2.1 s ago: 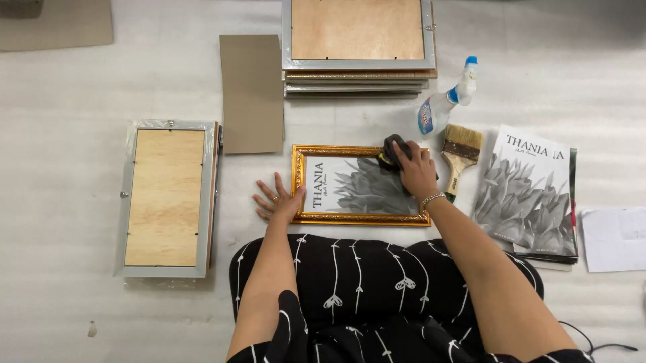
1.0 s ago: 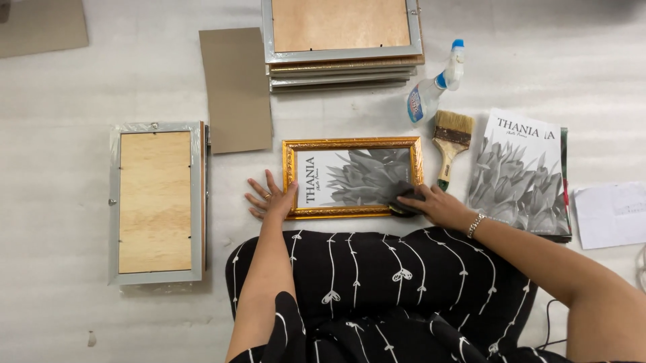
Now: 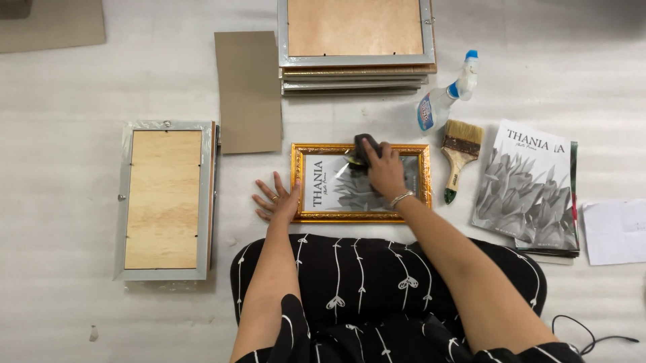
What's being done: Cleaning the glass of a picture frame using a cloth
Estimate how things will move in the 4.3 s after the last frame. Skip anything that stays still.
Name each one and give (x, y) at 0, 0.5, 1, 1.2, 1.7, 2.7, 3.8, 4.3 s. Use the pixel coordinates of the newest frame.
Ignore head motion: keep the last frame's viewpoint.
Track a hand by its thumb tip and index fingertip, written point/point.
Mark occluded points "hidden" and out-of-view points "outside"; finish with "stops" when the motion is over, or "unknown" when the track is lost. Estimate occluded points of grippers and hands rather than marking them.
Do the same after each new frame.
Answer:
dark cleaning cloth: (366, 152) (320, 181) (311, 209) (314, 205) (306, 180) (313, 209) (343, 156) (375, 156)
left hand: (296, 179)/(273, 173) (287, 176)/(272, 173) (283, 178)/(272, 174) (285, 178)/(273, 174) (284, 178)/(273, 173) (283, 176)/(273, 172) (289, 175)/(272, 170) (294, 175)/(272, 170)
right hand: (373, 164)/(363, 139) (336, 187)/(310, 177) (323, 222)/(302, 212) (325, 207)/(303, 207) (318, 198)/(295, 178) (326, 216)/(305, 213) (353, 165)/(336, 151) (389, 161)/(367, 149)

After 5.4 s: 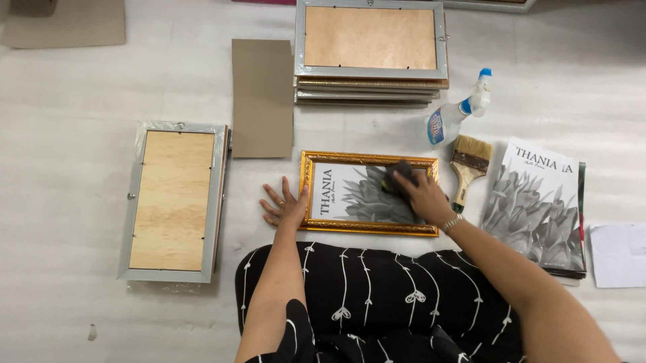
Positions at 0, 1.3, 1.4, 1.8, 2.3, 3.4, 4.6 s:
dark cleaning cloth: (401, 179) (405, 170) (400, 163) (358, 217) (345, 191) (324, 176) (354, 160)
right hand: (412, 191)/(393, 172) (414, 181)/(404, 156) (403, 178)/(399, 150) (371, 223)/(350, 215) (353, 208)/(339, 181) (335, 180)/(312, 171) (364, 172)/(353, 147)

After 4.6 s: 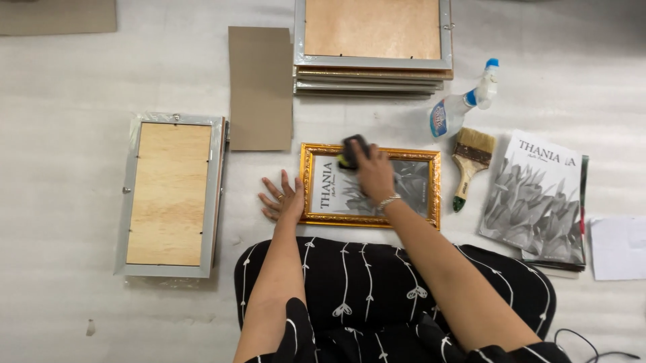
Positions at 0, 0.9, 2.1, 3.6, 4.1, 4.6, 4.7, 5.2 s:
dark cleaning cloth: (354, 153) (311, 178) (362, 192) (429, 200) (317, 193) (421, 213) (403, 212) (334, 211)
right hand: (364, 165)/(353, 140) (314, 197)/(304, 173) (370, 202)/(351, 186) (439, 205)/(421, 194) (325, 201)/(309, 192) (434, 213)/(414, 206) (411, 214)/(396, 206) (345, 213)/(328, 207)

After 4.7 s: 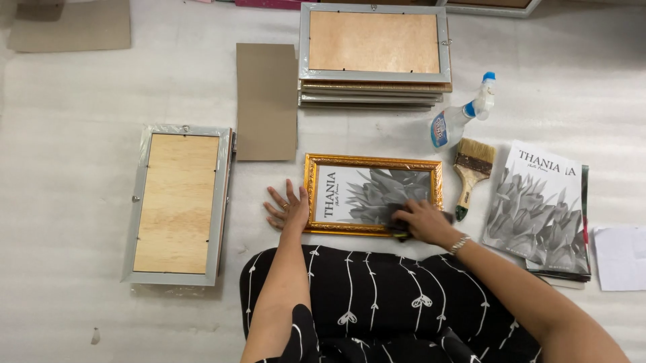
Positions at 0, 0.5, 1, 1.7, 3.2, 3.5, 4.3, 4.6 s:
dark cleaning cloth: (404, 221) (336, 219) (401, 220) (400, 207) (345, 187) (318, 180) (351, 176) (306, 169)
right hand: (412, 223)/(397, 215) (347, 221)/(330, 215) (408, 222)/(392, 213) (406, 209)/(393, 199) (352, 196)/(339, 183) (328, 186)/(314, 173) (358, 186)/(341, 171) (310, 175)/(297, 166)

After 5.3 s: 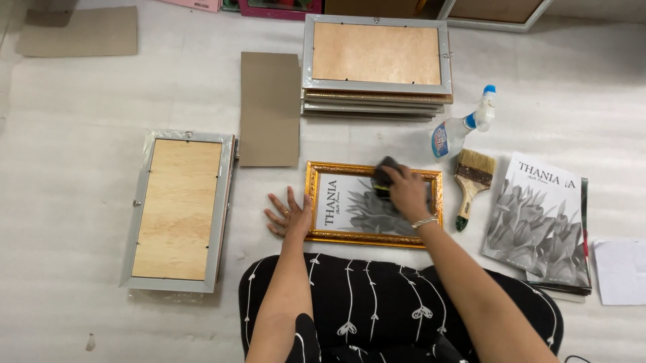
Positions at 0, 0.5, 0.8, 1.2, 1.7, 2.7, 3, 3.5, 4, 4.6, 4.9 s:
dark cleaning cloth: (389, 176) (339, 178) (426, 191) (350, 195) (394, 210) (373, 214) (422, 218) (324, 217) (428, 231) (321, 217) (395, 235)
right hand: (395, 186)/(384, 167) (348, 183)/(331, 171) (432, 201)/(424, 185) (357, 201)/(346, 187) (404, 212)/(389, 203) (382, 218)/(369, 208) (428, 221)/(416, 208) (336, 223)/(322, 212) (434, 234)/(421, 222) (330, 225)/(319, 214) (404, 237)/(388, 228)

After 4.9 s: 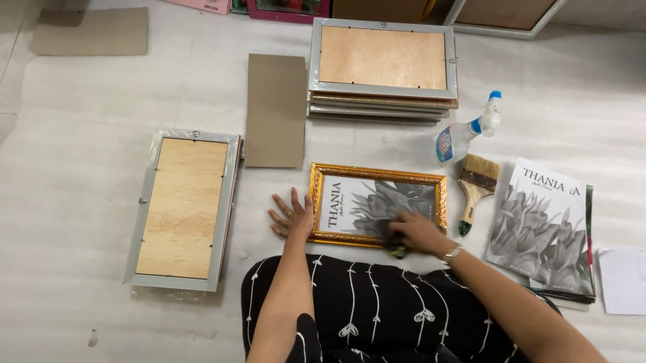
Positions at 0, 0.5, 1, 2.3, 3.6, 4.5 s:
dark cleaning cloth: (397, 236) (361, 236) (363, 237) (418, 223) (408, 207) (425, 203)
right hand: (406, 238)/(391, 229) (373, 240)/(356, 231) (375, 243)/(356, 234) (427, 229)/(416, 216) (414, 213)/(407, 198) (432, 207)/(423, 194)

